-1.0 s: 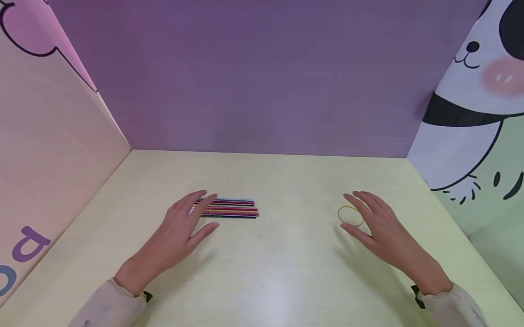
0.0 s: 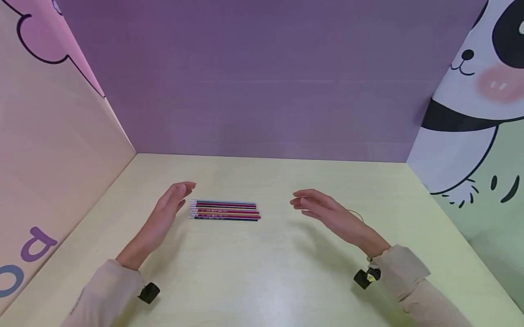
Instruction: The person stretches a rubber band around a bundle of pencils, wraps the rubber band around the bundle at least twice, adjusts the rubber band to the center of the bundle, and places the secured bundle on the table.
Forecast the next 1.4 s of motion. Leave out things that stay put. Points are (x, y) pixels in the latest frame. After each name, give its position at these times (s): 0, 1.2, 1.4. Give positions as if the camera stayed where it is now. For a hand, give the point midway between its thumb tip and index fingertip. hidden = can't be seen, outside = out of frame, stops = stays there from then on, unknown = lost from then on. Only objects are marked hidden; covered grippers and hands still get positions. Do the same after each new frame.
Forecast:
left hand: (185, 185) (176, 180) (178, 182)
right hand: (291, 198) (253, 181) (250, 183)

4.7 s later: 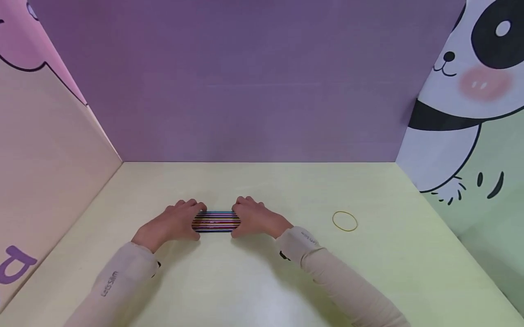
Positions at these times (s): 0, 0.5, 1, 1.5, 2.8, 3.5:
bundle of colorful pencils: (217, 222) (217, 222) (218, 224) (218, 224) (226, 220) (236, 220)
left hand: (198, 222) (197, 223) (197, 225) (198, 225) (211, 228) (236, 233)
right hand: (229, 224) (228, 223) (229, 224) (230, 225) (236, 220) (246, 212)

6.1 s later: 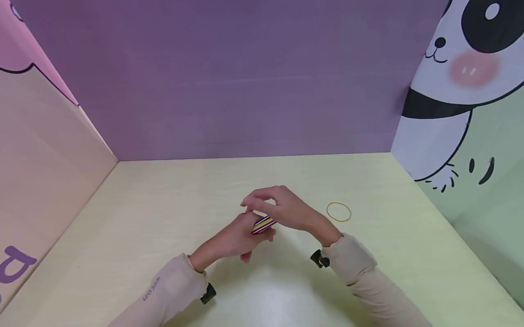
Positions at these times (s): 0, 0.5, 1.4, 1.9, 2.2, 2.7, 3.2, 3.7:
bundle of colorful pencils: (260, 227) (257, 226) (250, 220) (244, 215) stops
left hand: (264, 234) (258, 231) (267, 227) (264, 212) (263, 209) stops
right hand: (241, 202) (245, 188) (284, 194) (304, 204) (313, 202) (321, 208) (323, 209) (328, 207)

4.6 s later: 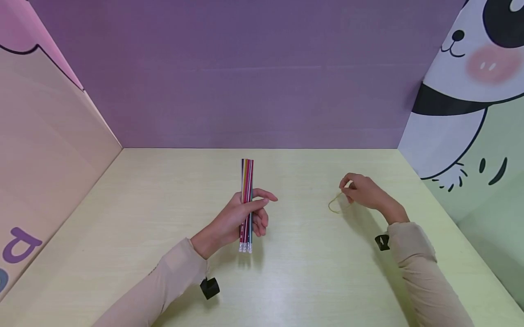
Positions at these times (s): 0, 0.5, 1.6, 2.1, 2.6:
bundle of colorful pencils: (246, 204) (246, 204) (257, 213) (271, 226) (275, 231)
yellow rubber band: (338, 203) (329, 187) (318, 188) (309, 199) (303, 214)
left hand: (266, 200) (265, 200) (276, 215) (284, 235) (282, 239)
right hand: (331, 189) (319, 170) (300, 193) (288, 202) (282, 218)

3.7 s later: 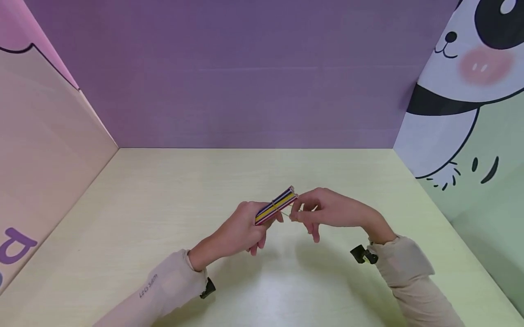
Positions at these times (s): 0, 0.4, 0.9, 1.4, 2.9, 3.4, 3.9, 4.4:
bundle of colorful pencils: (261, 217) (242, 194) (244, 197) (248, 199) (260, 223) (260, 217) (256, 214) (255, 213)
yellow rubber band: (283, 210) (277, 192) (273, 188) (272, 197) (276, 222) (272, 220) (268, 216) (270, 210)
left hand: (269, 221) (252, 198) (256, 198) (258, 203) (251, 224) (241, 219) (241, 215) (241, 214)
right hand: (286, 217) (291, 202) (282, 198) (272, 209) (273, 227) (274, 223) (270, 218) (268, 216)

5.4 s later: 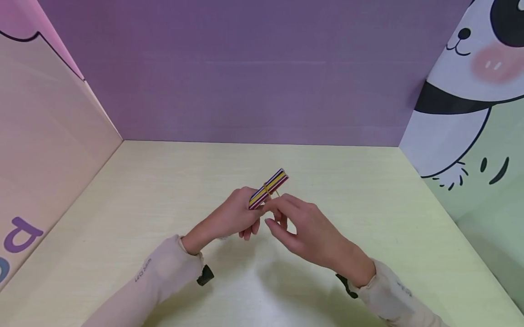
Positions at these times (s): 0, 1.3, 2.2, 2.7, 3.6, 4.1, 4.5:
bundle of colorful pencils: (255, 201) (253, 197) (255, 196) (260, 205) (261, 213) (264, 217) (265, 218)
yellow rubber band: (270, 190) (271, 187) (276, 189) (277, 200) (279, 211) (278, 217) hidden
left hand: (262, 211) (265, 206) (266, 199) (263, 203) (247, 214) (245, 217) (243, 218)
right hand: (259, 218) (271, 205) (276, 196) (275, 209) (277, 214) (278, 218) (284, 219)

